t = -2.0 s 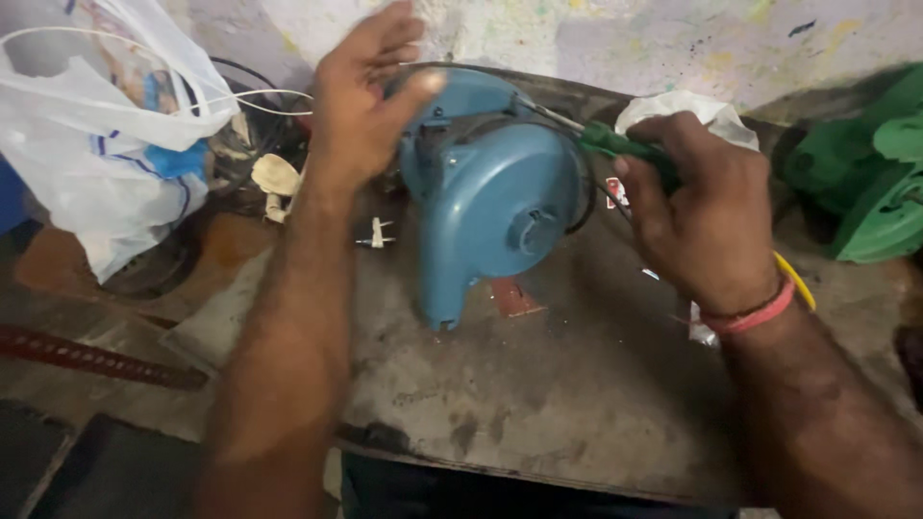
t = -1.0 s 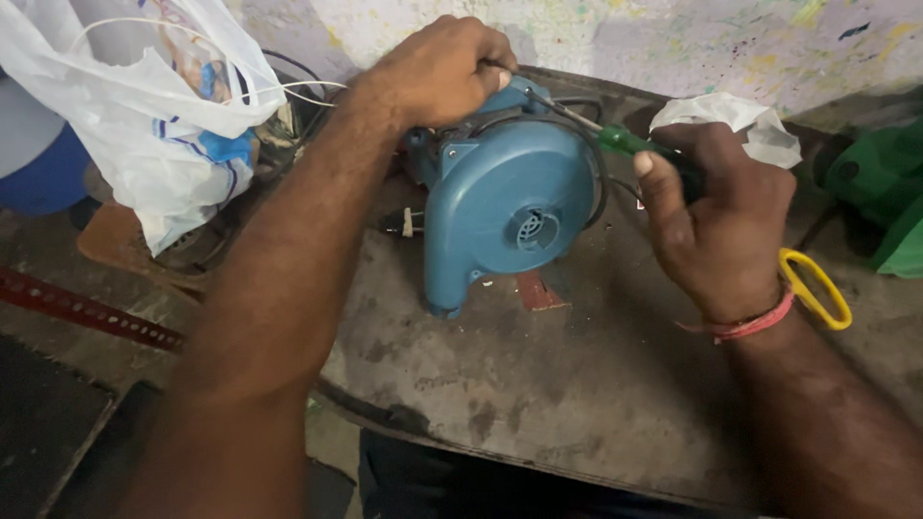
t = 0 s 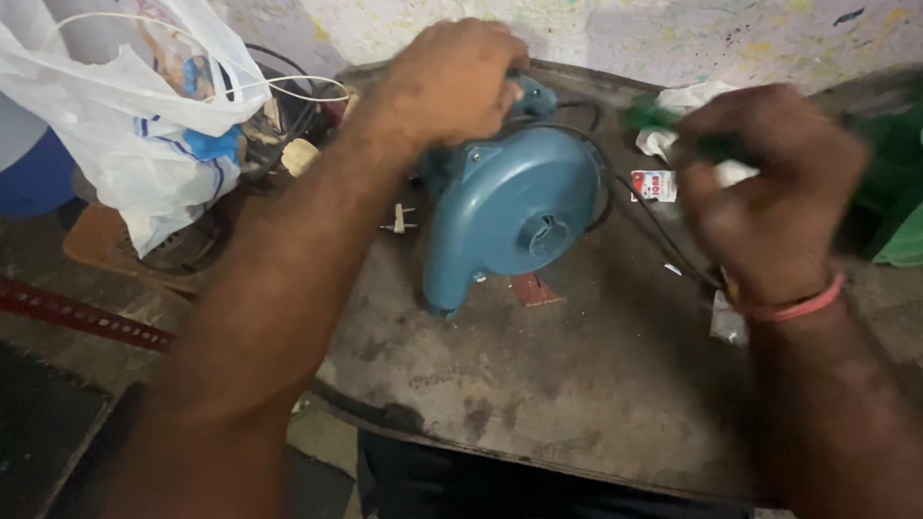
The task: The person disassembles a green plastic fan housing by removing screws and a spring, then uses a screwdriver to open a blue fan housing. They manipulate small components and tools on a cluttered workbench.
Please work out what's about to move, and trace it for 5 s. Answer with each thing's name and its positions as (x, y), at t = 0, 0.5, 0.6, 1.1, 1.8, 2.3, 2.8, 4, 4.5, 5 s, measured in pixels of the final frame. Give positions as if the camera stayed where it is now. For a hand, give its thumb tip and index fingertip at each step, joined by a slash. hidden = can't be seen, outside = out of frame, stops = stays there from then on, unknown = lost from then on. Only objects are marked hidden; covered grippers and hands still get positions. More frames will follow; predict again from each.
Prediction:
green screwdriver handle: (685, 133) (696, 132) (693, 136) (678, 166) (691, 133) (696, 128) (708, 118) (702, 149) (715, 145) (666, 174)
metal screwdriver shaft: (594, 104) (615, 121) (611, 133) (623, 149) (608, 72) (599, 64) (588, 77) (624, 75) (641, 81) (589, 132)
left hand: (512, 92)/(514, 68) (629, 132)/(620, 114) (625, 142)/(616, 124) (628, 163)/(604, 124) (608, 14)/(604, 13) (606, 45)/(591, 46) (632, 76)/(604, 87) (669, 96)/(648, 83) (542, 68)/(527, 38) (517, 109)/(521, 79)
right hand: (689, 143)/(693, 133) (695, 131)/(713, 122) (682, 145)/(696, 124) (649, 186)/(656, 133) (666, 145)/(683, 121) (664, 142)/(686, 121) (677, 130)/(704, 106) (675, 164)/(681, 133) (702, 154)/(723, 123) (651, 187)/(658, 169)

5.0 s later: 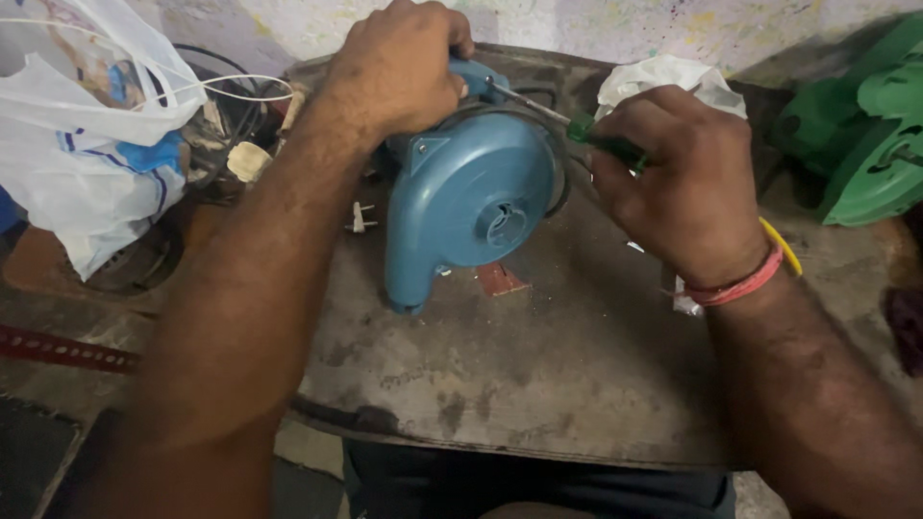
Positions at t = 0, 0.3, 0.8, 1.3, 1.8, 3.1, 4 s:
green screwdriver handle: (611, 143) (614, 134) (620, 126) (609, 135) (613, 128) (590, 137) (593, 132)
left hand: (461, 86)/(462, 53) (459, 86)/(461, 53) (464, 90)/(484, 59) (467, 93)/(496, 76) (470, 95)/(499, 74) (466, 91)/(478, 55) (468, 90)/(480, 53)
right hand: (598, 158)/(603, 138) (598, 137)/(611, 127) (609, 122)/(619, 126) (595, 123)/(612, 121) (617, 99)/(629, 108) (577, 148)/(600, 121) (585, 154)/(608, 125)

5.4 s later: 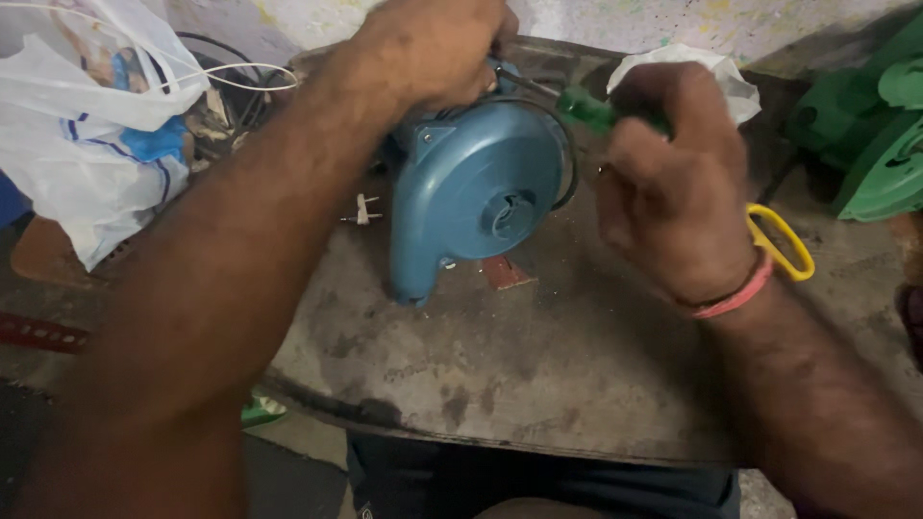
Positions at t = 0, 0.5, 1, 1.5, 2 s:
green screwdriver handle: (606, 117) (603, 116) (623, 107) (615, 111) (609, 111)
right hand: (604, 162)/(614, 146) (614, 156)/(613, 145) (627, 148)/(623, 138) (652, 143)/(640, 129) (639, 150)/(622, 148)

